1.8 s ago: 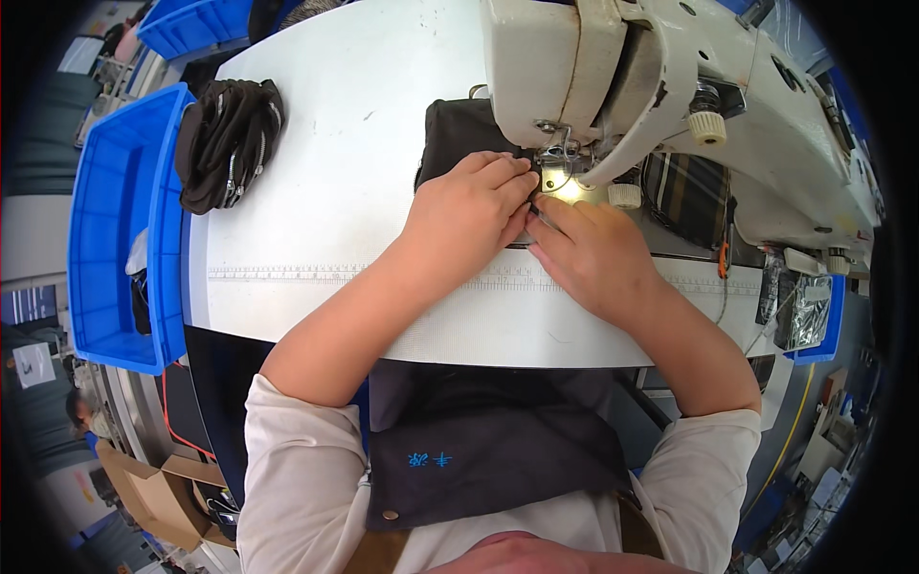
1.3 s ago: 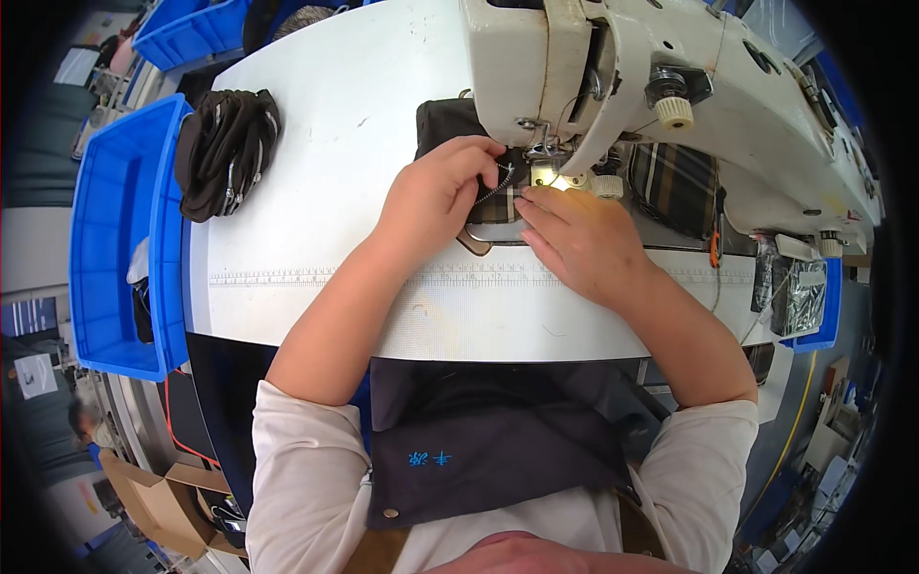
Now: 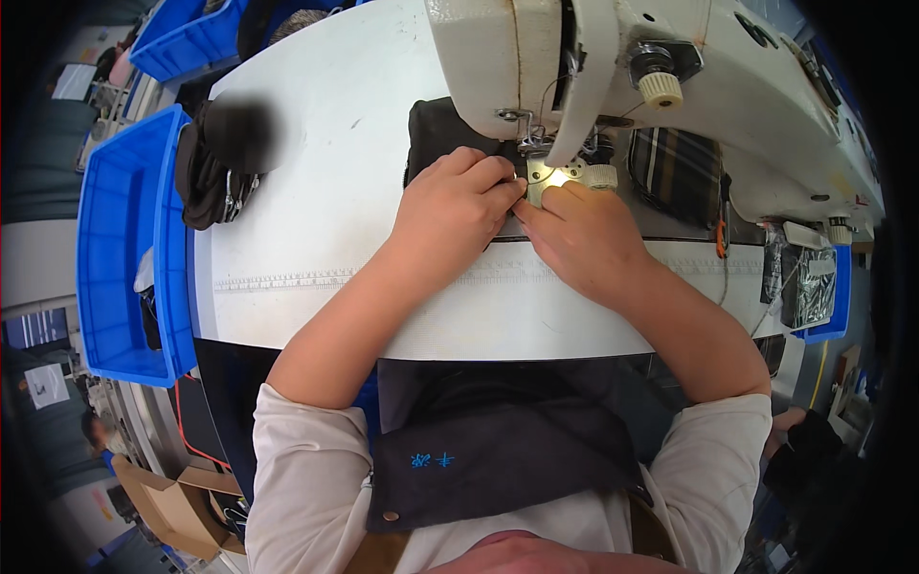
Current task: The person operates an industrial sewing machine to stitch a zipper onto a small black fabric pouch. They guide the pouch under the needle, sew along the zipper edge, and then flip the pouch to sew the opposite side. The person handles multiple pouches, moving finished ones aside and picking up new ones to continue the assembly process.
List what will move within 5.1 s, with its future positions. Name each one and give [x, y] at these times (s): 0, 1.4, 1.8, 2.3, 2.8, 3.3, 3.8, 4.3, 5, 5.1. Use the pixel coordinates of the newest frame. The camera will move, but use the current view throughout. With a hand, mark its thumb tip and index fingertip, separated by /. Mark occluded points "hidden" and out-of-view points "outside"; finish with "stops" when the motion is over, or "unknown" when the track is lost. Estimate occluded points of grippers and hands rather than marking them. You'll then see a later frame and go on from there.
black zippered fabric pouch: [462, 152] [454, 145] [456, 140] [453, 143] [449, 143] [446, 144] [448, 151] [445, 159] [449, 147] [448, 148]
left hand: [498, 207]/[516, 185] [498, 201]/[513, 168] [490, 198]/[515, 173] [491, 194]/[513, 172] [491, 198]/[514, 171] [500, 183]/[515, 158] [470, 165]/[486, 154] [487, 200]/[508, 181] [481, 187]/[501, 165] [487, 189]/[505, 171]
right hand: [537, 233]/[532, 218] [531, 220]/[528, 207] [531, 226]/[522, 199] [529, 224]/[518, 200] [532, 221]/[526, 204] [519, 227]/[517, 189] [514, 237]/[515, 195] [537, 228]/[519, 195] [520, 239]/[509, 197] [512, 244]/[508, 198]

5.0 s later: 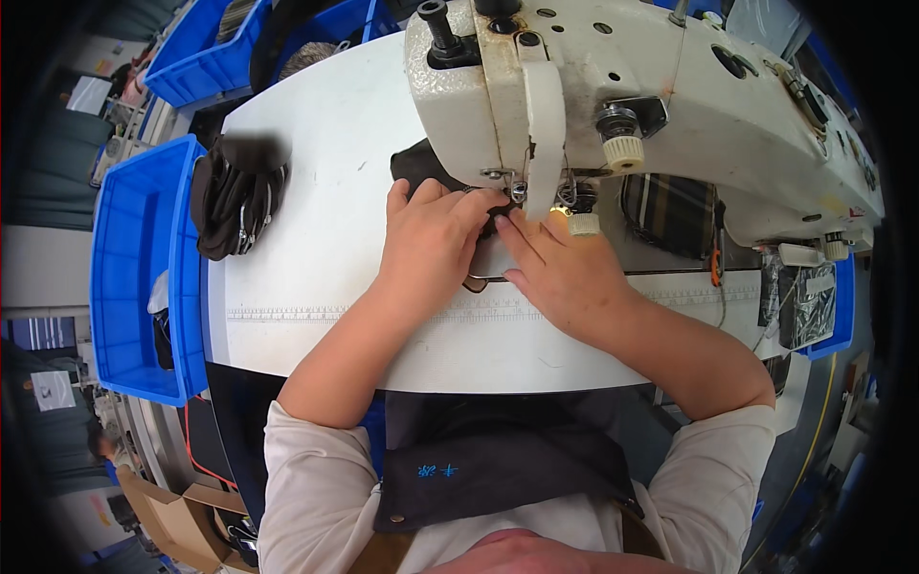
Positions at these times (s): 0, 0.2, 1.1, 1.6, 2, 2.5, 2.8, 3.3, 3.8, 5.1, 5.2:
black zippered fabric pouch: [448, 189] [448, 190] [453, 184] [447, 185] [440, 190] [440, 183] [439, 183] [438, 189] [436, 192] [457, 218] [457, 220]
left hand: [480, 228]/[497, 207] [485, 230]/[501, 213] [478, 230]/[497, 214] [491, 235]/[507, 215] [497, 237]/[514, 207] [491, 233]/[510, 212] [490, 239]/[512, 214] [493, 241]/[514, 208] [489, 236]/[499, 221] [479, 219]/[469, 209] [475, 224]/[477, 211]
right hand: [517, 277]/[507, 237] [510, 282]/[506, 238] [507, 280]/[499, 248] [514, 284]/[510, 252] [521, 277]/[513, 250] [513, 291]/[493, 259] [509, 304]/[491, 264] [513, 298]/[504, 260] [512, 295]/[504, 257] [544, 272]/[520, 245] [542, 275]/[520, 246]

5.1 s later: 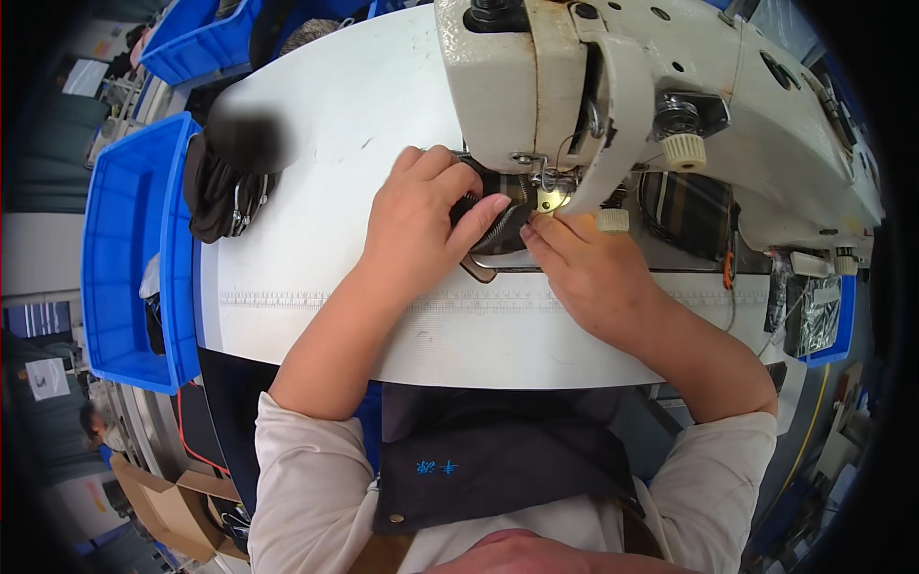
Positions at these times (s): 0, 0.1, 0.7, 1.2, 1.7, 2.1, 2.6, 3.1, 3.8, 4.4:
left hand: [491, 205]/[480, 194] [486, 210]/[489, 197] [506, 237]/[472, 215] [500, 244]/[516, 224] [498, 220]/[512, 200] [497, 250]/[514, 234] [503, 247]/[515, 232] [508, 236]/[511, 226] stops
right hand: [555, 264]/[532, 234] [552, 266]/[531, 235] [545, 274]/[518, 247] [542, 266]/[518, 238] [540, 269]/[518, 245] [540, 276]/[530, 258] [544, 277]/[530, 255] [551, 279]/[529, 251] [555, 271]/[532, 240] [553, 271]/[529, 242]

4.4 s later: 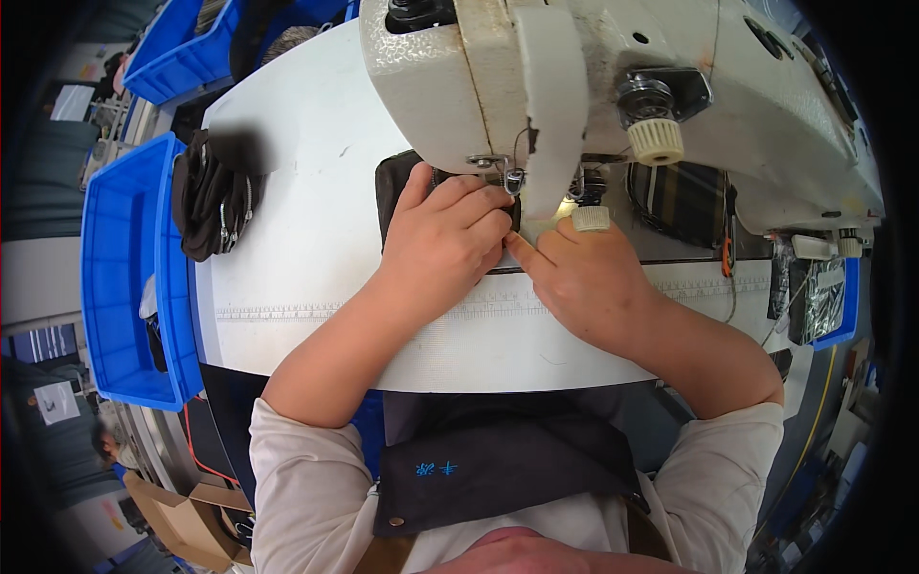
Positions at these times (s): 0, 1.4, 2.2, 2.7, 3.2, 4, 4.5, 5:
left hand: [496, 238]/[501, 224] [496, 226]/[510, 201] [481, 209]/[486, 184] [485, 223]/[500, 204] [484, 232]/[503, 212] [490, 223]/[502, 197] stops
right hand: [543, 269]/[517, 240] [544, 251]/[520, 219] [536, 250]/[514, 226] [534, 252]/[521, 235] [544, 255]/[526, 232] [548, 242]/[524, 212] [548, 246]/[523, 208] [552, 237]/[528, 201]

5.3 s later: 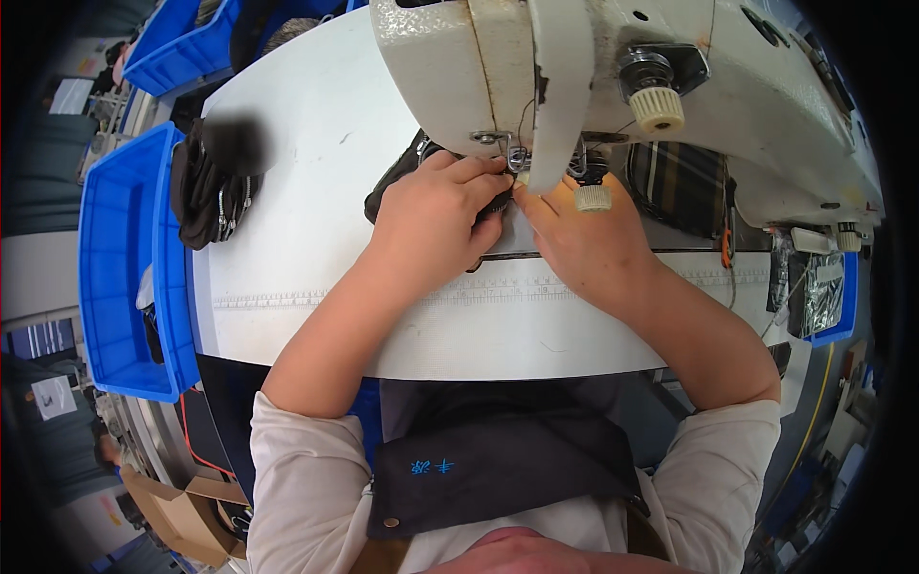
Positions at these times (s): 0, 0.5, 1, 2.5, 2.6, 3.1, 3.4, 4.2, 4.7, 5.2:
black zippered fabric pouch: [437, 197] [438, 201] [439, 198] [460, 217] [461, 220] [464, 223] [467, 223] [462, 205] [460, 196] [458, 166]
left hand: [486, 214]/[497, 185] [490, 213]/[501, 184] [501, 215]/[505, 180] [469, 195]/[479, 174] [463, 194]/[493, 177] [463, 205]/[498, 189] [473, 219]/[502, 186] [488, 233]/[504, 211] [484, 231]/[514, 203] [480, 203]/[501, 172]
right hand: [550, 226]/[526, 194] [554, 222]/[527, 189] [553, 214]/[532, 187] [533, 263]/[525, 252] [530, 266]/[528, 257] [532, 269]/[538, 266] [534, 273]/[539, 268] [540, 251]/[535, 238] [536, 240]/[533, 223] [536, 218]/[529, 198]

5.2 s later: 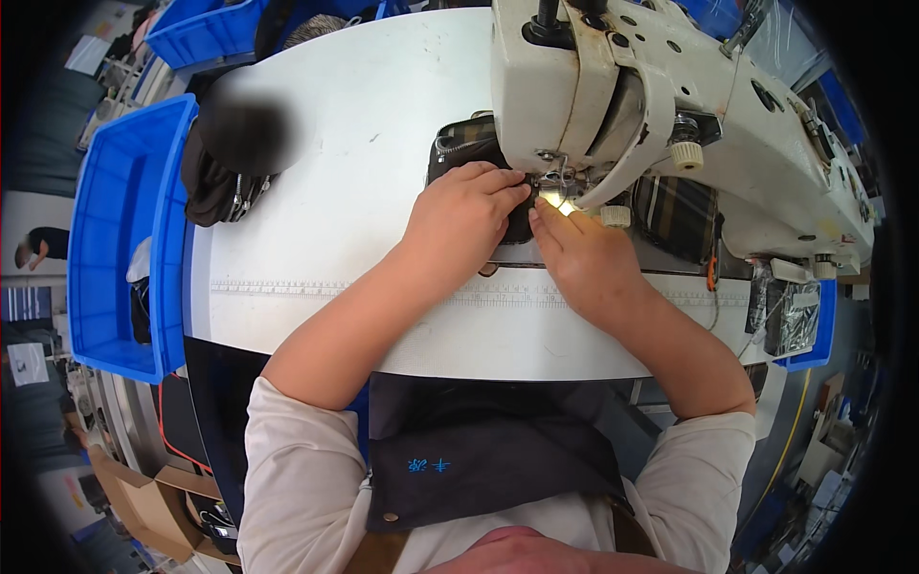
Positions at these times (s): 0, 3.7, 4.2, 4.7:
black zippered fabric pouch: [480, 179] [259, 329] [121, 312] [141, 324]
left hand: [495, 216]/[518, 190] [291, 357]/[310, 365] [120, 324]/[138, 284] [214, 171]/[202, 161]

